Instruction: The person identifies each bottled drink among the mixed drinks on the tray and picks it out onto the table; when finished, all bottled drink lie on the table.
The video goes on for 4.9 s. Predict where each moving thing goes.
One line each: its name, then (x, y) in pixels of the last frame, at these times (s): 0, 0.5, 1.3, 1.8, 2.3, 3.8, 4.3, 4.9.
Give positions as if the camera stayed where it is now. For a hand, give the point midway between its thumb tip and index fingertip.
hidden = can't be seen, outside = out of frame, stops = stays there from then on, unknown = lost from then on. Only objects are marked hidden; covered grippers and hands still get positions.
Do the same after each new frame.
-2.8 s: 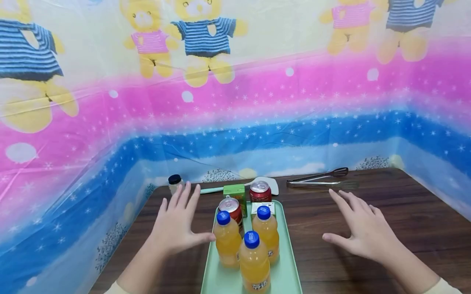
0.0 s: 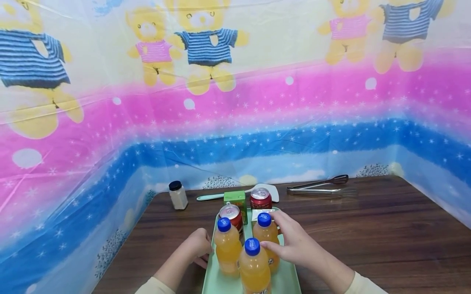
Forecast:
orange soda bottle with blue cap: (266, 241) (267, 241) (292, 237) (311, 242) (315, 240) (302, 206) (301, 204) (300, 203)
right hand: (255, 225) (257, 227) (282, 224) (300, 228) (304, 227) (292, 192) stops

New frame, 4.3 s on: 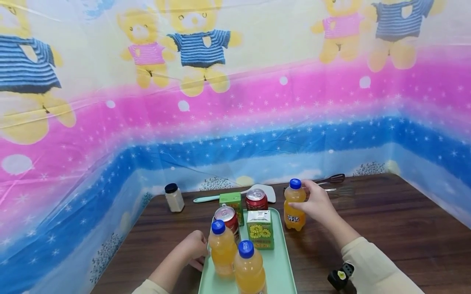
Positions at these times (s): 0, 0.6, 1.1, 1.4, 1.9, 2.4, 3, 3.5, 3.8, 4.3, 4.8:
orange soda bottle with blue cap: (249, 272) (249, 272) (249, 272) (249, 272) (249, 272) (249, 272) (249, 272) (249, 271) (249, 270) (258, 266) (282, 264)
right hand: (286, 191) (286, 190) (287, 188) (291, 176) (264, 202) (245, 237) (242, 254) (241, 254) (241, 254) (249, 249) (273, 248)

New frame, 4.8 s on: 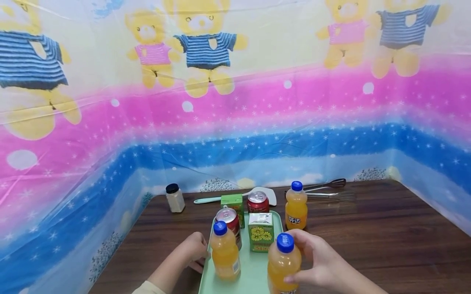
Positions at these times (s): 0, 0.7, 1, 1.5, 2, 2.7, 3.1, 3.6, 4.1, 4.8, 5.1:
orange soda bottle with blue cap: (284, 267) (312, 270) (311, 262) (307, 237) (304, 234) stops
right hand: (275, 250) (302, 252) (302, 243) (298, 223) (295, 220) (294, 220) (295, 220) (294, 219) (296, 217) (321, 215) (329, 215)

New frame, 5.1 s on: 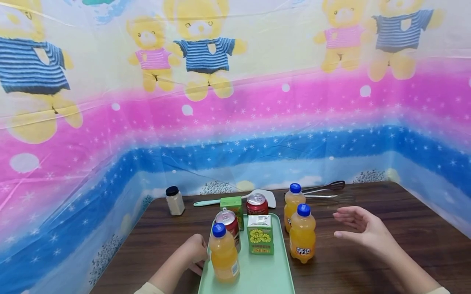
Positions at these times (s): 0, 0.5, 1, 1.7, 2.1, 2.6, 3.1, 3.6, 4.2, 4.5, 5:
right hand: (327, 217) (317, 220) (303, 241) (296, 245) (279, 241) (254, 232) (234, 230) (221, 233) (214, 239) (213, 239) (210, 235)

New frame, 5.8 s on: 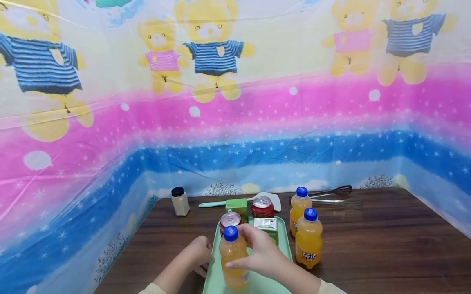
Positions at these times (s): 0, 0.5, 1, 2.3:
orange soda bottle with blue cap: (234, 258) (254, 264) (277, 268) (321, 276)
right hand: (224, 239) (242, 245) (266, 250) (309, 255)

